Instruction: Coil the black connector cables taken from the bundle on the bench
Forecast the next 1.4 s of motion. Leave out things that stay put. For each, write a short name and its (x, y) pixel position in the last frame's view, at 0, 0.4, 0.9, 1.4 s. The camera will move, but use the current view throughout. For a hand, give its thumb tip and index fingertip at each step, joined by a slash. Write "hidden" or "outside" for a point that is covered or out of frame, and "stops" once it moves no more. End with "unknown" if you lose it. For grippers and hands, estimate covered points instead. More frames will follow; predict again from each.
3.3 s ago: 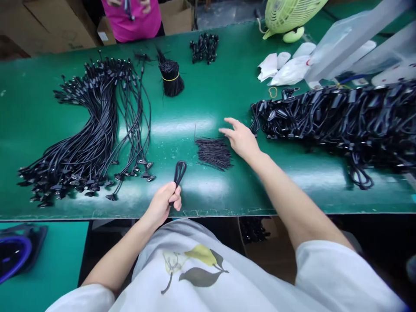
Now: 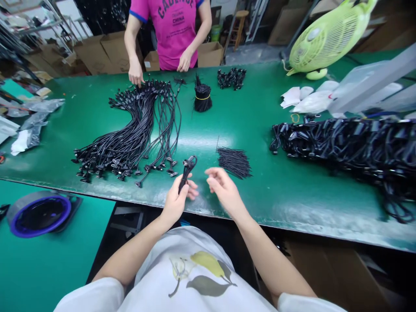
black connector cable: (187, 172) (214, 180) (228, 187) (241, 189)
left hand: (190, 184)/(193, 175) (210, 190)/(211, 200) (231, 195)/(227, 197) (244, 193)/(237, 202)
right hand: (204, 179)/(204, 174) (214, 174)/(210, 164) (228, 174)/(222, 177) (238, 178)/(239, 176)

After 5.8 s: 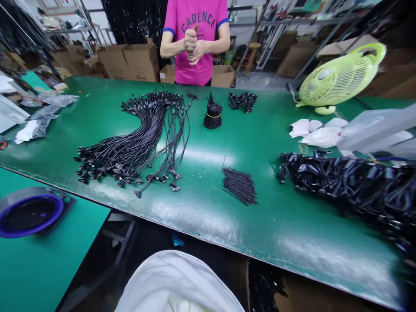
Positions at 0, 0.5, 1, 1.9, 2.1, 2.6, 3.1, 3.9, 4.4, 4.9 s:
black connector cable: hidden hidden (156, 155) (98, 120) (94, 102) (155, 208) (179, 224) (185, 199) (194, 220) (211, 212)

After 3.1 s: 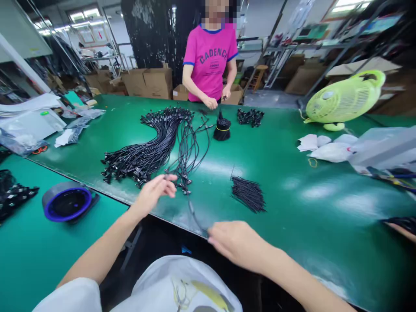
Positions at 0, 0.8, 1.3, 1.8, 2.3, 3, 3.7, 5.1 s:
black connector cable: (194, 216) (199, 196) (207, 215) (222, 210) hidden hidden (226, 203) hidden
left hand: (167, 182)/(175, 182) (190, 191)/(197, 211) (208, 225)/(204, 238) (218, 225)/(216, 233) (219, 225)/(209, 235) (228, 236)/(217, 244) (225, 206)/(222, 215) unknown
right hand: (214, 230)/(217, 233) (211, 183)/(208, 192) (215, 196)/(204, 198) (232, 194)/(217, 208) (228, 225)/(220, 216) (221, 241)/(222, 241) (265, 193)/(260, 193) unknown

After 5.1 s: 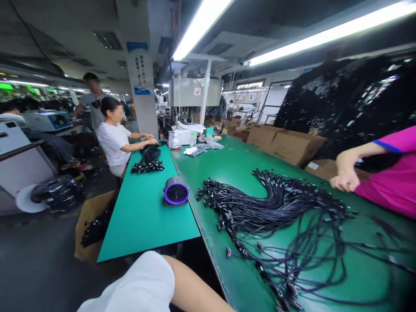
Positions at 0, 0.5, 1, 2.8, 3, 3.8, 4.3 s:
black connector cable: hidden hidden hidden hidden hidden (325, 274) (343, 285)

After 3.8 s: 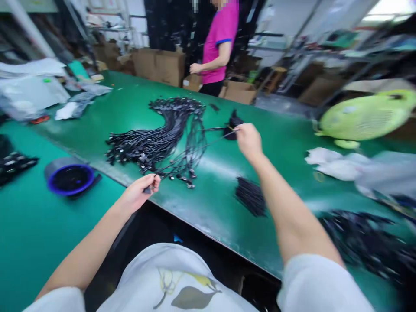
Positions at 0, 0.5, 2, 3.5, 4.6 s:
black connector cable: (194, 154) (200, 154) (184, 175) (212, 211) hidden
left hand: (157, 179)/(159, 182) (144, 177)/(146, 178) (155, 169)/(162, 167) (217, 225)/(212, 241) (217, 228)/(208, 236)
right hand: (232, 129)/(227, 132) (263, 144)/(263, 149) (254, 199)/(249, 202) (215, 200)/(209, 196) (211, 227)/(212, 231)

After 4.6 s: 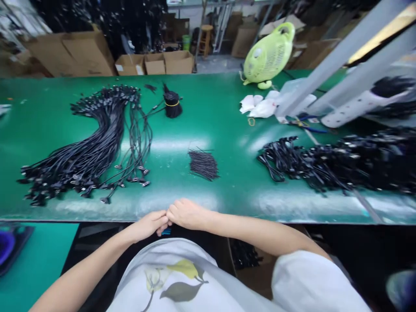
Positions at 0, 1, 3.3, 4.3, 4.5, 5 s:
black connector cable: hidden (170, 186) (144, 193) (171, 190) (189, 198) (281, 153)
left hand: (172, 216)/(169, 226) (168, 194)/(175, 187) (147, 211)/(149, 193) (178, 202)/(180, 190) (186, 217)/(191, 198) (149, 203)/(153, 200)
right hand: (170, 217)/(175, 218) (174, 200)/(172, 202) (139, 203)/(146, 202) (170, 199)/(169, 186) (188, 190)/(182, 188) (278, 154)/(287, 149)

